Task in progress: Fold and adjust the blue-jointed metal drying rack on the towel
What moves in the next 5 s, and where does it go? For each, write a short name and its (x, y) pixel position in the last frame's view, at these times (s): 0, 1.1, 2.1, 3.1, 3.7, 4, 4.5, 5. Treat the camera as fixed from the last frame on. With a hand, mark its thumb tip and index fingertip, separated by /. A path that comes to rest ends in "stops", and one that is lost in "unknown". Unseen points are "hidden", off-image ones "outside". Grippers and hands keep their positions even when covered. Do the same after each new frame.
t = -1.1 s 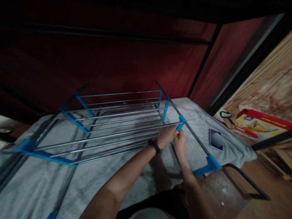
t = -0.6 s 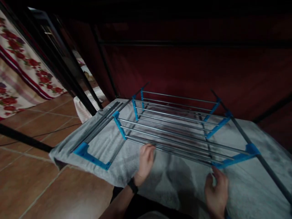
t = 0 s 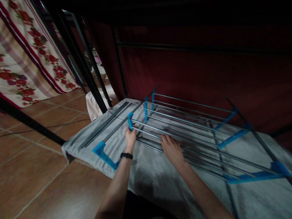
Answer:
right hand: (162, 142)/(161, 139) (163, 144)/(156, 138) (162, 134)/(160, 133) (169, 136)/(171, 137) (169, 136)/(170, 136) (188, 143)/(189, 138) (193, 143)/(194, 144) (192, 145)/(192, 139)

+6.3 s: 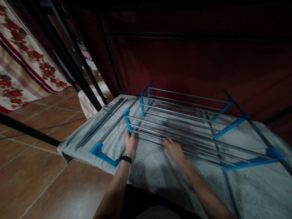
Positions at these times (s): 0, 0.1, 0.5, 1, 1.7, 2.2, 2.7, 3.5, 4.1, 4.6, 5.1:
metal drying rack with blue joints: (176, 127) (176, 126) (176, 127) (176, 127) (177, 124) (183, 121) (182, 121) (182, 121) (181, 120) (178, 123) (177, 125)
left hand: (135, 132)/(134, 130) (134, 131)/(134, 130) (134, 131)/(134, 129) (134, 131)/(134, 130) (135, 130)/(134, 129) (160, 146)/(164, 142) (198, 137)/(200, 134) (199, 136)/(201, 134) (200, 137)/(201, 134) (166, 158)/(169, 157) (135, 145)/(131, 138)
right hand: (165, 144)/(162, 141) (165, 144)/(162, 141) (164, 144)/(162, 143) (163, 143)/(163, 144) (174, 147)/(170, 140) (254, 172)/(260, 168) (254, 150)/(256, 148) (260, 150)/(252, 146) (256, 151)/(253, 146) (220, 176)/(216, 169) (174, 154)/(172, 148)

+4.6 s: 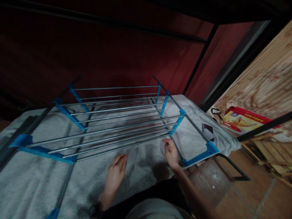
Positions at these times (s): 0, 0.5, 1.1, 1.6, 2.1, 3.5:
left hand: (125, 161)/(128, 157) (80, 173)/(70, 169) (75, 166)/(76, 163) (76, 168)/(80, 164) (79, 166)/(81, 162) (79, 166)/(80, 162)
right hand: (167, 145)/(164, 142) (134, 150)/(130, 146) (130, 149)/(130, 148) (133, 149)/(132, 148) stops

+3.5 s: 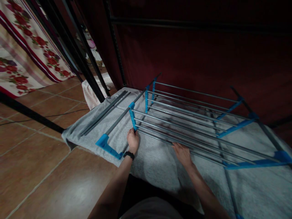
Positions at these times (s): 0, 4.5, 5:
left hand: (136, 132)/(137, 131) (139, 131)/(133, 125) (139, 131)/(133, 124)
right hand: (173, 147)/(172, 145) (199, 193)/(200, 180) unknown

